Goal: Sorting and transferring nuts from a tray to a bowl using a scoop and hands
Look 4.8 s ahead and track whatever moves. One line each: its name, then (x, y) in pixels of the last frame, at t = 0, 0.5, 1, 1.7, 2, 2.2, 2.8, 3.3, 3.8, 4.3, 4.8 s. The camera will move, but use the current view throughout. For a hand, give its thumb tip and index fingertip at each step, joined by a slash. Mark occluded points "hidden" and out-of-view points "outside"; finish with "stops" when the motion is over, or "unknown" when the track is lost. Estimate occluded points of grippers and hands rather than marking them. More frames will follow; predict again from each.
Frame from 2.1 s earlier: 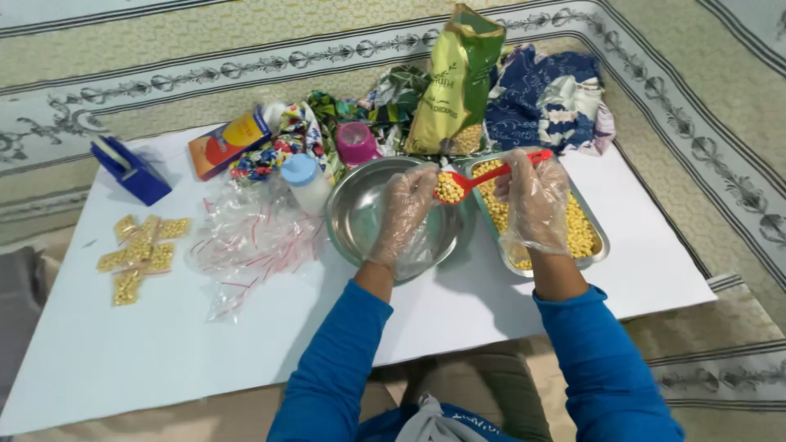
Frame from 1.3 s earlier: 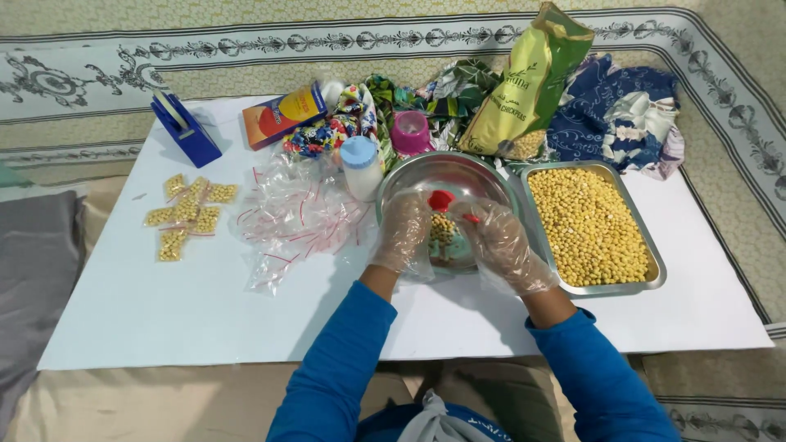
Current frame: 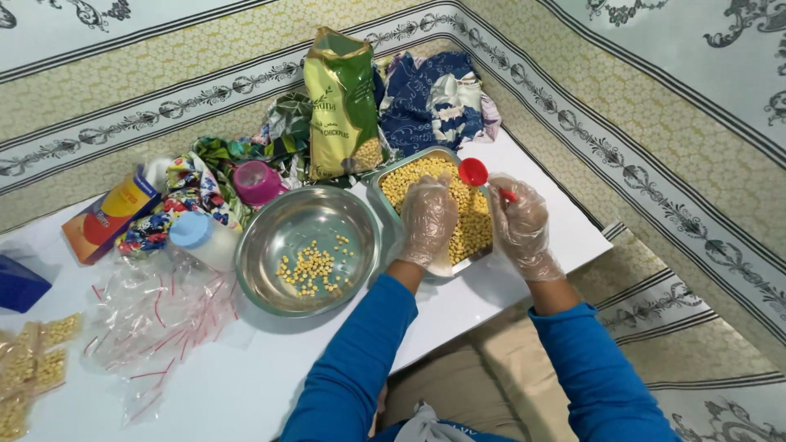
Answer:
red plastic scoop: (484, 180) (479, 193) (487, 191) (411, 187) (325, 223) (302, 238) (294, 248) (400, 190) (479, 185) (476, 202) (495, 197)
left hand: (450, 200)/(446, 184) (445, 191)/(447, 184) (439, 178)/(440, 171) (366, 183)/(365, 175) (277, 225)/(276, 210) (285, 264)/(286, 239) (300, 252)/(297, 255) (367, 217)/(366, 203) (457, 218)/(443, 194) (454, 207)/(447, 194) (446, 192)/(447, 184)
right hand: (489, 184)/(488, 181) (489, 191)/(483, 197) (504, 177)/(503, 182) (425, 169)/(428, 173) (337, 205)/(337, 210) (312, 225)/(313, 230) (300, 253)/(294, 248) (420, 187)/(417, 188) (483, 189)/(479, 186) (483, 201)/(477, 208) (514, 180)/(512, 187)

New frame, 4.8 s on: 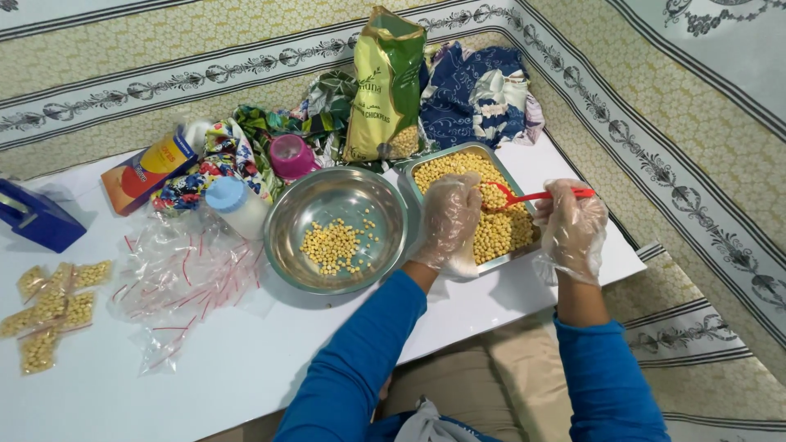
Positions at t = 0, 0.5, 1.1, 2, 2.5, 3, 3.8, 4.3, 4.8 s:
red plastic scoop: (528, 198) (519, 186) (368, 204) (343, 206) (488, 169) (507, 179) (523, 193) (516, 182) (382, 190)
left hand: (479, 187)/(481, 179) (468, 182)/(464, 176) (342, 207)/(337, 201) (332, 207)/(324, 208) (445, 199)/(440, 179) (477, 200)/(473, 181) (480, 186)/(482, 175) (466, 175)/(467, 164) (339, 195)/(339, 183)
right hand: (550, 183)/(547, 189) (540, 167)/(532, 179) (380, 190)/(377, 196) (357, 206)/(349, 201) (511, 169)/(503, 166) (512, 188)/(507, 184) (542, 179)/(541, 185) (537, 166)/(530, 173) (395, 166)/(391, 176)

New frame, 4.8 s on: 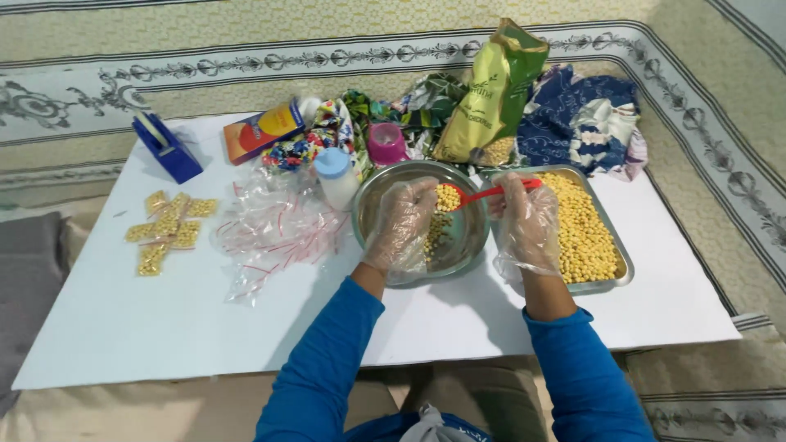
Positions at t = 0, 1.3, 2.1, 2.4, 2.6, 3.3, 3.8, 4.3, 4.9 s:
red plastic scoop: (481, 194) (419, 205) (541, 187) (609, 206) (633, 220) (616, 237) (623, 232) (620, 225) (487, 184)
left hand: (434, 191)/(435, 180) (397, 224)/(400, 226) (490, 205)/(499, 196) (558, 235)/(548, 224) (568, 242)/(562, 227) (561, 234)/(558, 229) (577, 220)/(571, 212) (563, 198)/(561, 206) (449, 160)/(442, 167)
right hand: (502, 174)/(493, 183) (427, 208)/(426, 203) (556, 191)/(545, 195) (621, 209)/(616, 211) (631, 225)/(628, 227) (635, 225)/(621, 231) (651, 225)/(641, 229) (657, 216)/(644, 219) (514, 169)/(502, 175)

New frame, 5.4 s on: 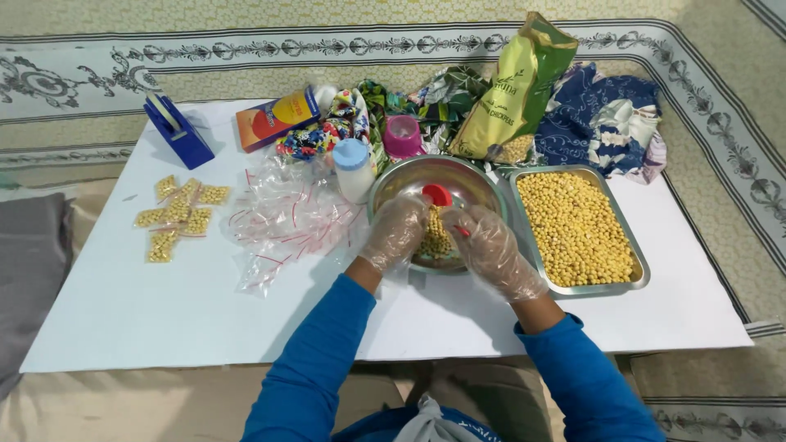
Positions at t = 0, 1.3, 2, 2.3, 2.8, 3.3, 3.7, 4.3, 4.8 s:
red plastic scoop: (445, 205) (613, 196) (596, 206) (596, 203) (594, 215) stops
left hand: (432, 209)/(430, 208) (561, 224)/(551, 224) (569, 225)/(566, 219) (578, 213)/(568, 216) (502, 195)/(484, 208) (445, 228)/(423, 212) (429, 221)/(428, 214) (360, 156)/(317, 117) (367, 147)/(326, 128)
right hand: (446, 216)/(449, 212) (608, 214)/(607, 206) (578, 235)/(587, 223) (572, 229)/(585, 220) (526, 192)/(528, 177) (437, 225)/(440, 210) (441, 223)/(454, 211) (389, 127)/(393, 118) (334, 122)/(356, 141)

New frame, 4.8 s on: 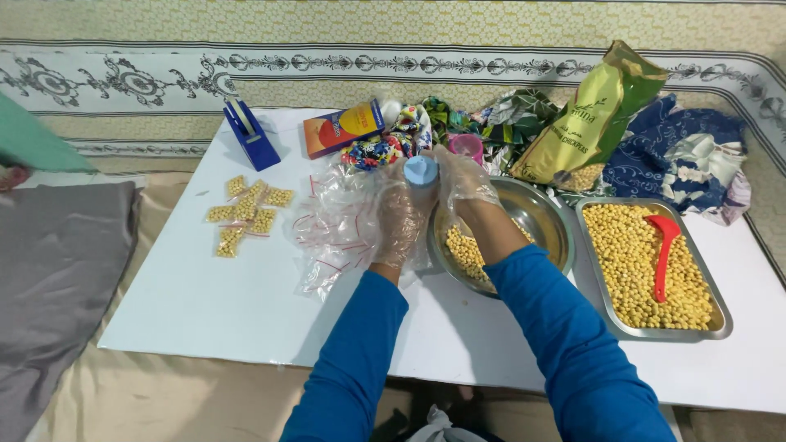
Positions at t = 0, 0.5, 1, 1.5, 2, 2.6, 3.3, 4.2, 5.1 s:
white shaker bottle with blue lid: (421, 184) (462, 183) (523, 160) (516, 178) (434, 186) (411, 193) (414, 206) stops
left hand: (430, 168)/(394, 147) (478, 202)/(465, 165) (467, 222)/(481, 176) (461, 217)/(478, 178) (446, 172)/(419, 147) (418, 178)/(401, 150) (479, 289)/(481, 238) (477, 229)/(483, 206) (477, 223)/(474, 221)
right hand: (407, 143)/(421, 163) (463, 156)/(457, 160) (477, 163)/(550, 120) (486, 176)/(542, 136) (436, 148)/(429, 159) (425, 153)/(433, 155) (492, 279)/(504, 261) (482, 220)/(482, 212) (459, 243)/(478, 219)

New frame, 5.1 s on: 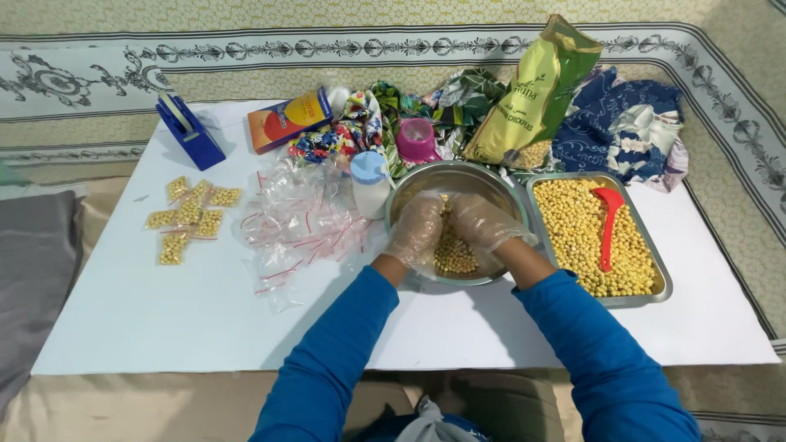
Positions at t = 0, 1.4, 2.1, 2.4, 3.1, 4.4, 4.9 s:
left hand: (439, 199)/(438, 197) (446, 200)/(442, 195) (446, 242)/(433, 225) (436, 215)/(431, 211) (439, 236)/(456, 199) (440, 206)/(453, 179) (448, 219)/(442, 229)
right hand: (422, 220)/(439, 195) (442, 215)/(443, 209) (455, 266)/(459, 235) (458, 236)/(454, 240) (438, 243)/(430, 199) (451, 212)/(445, 200) (446, 264)/(445, 230)

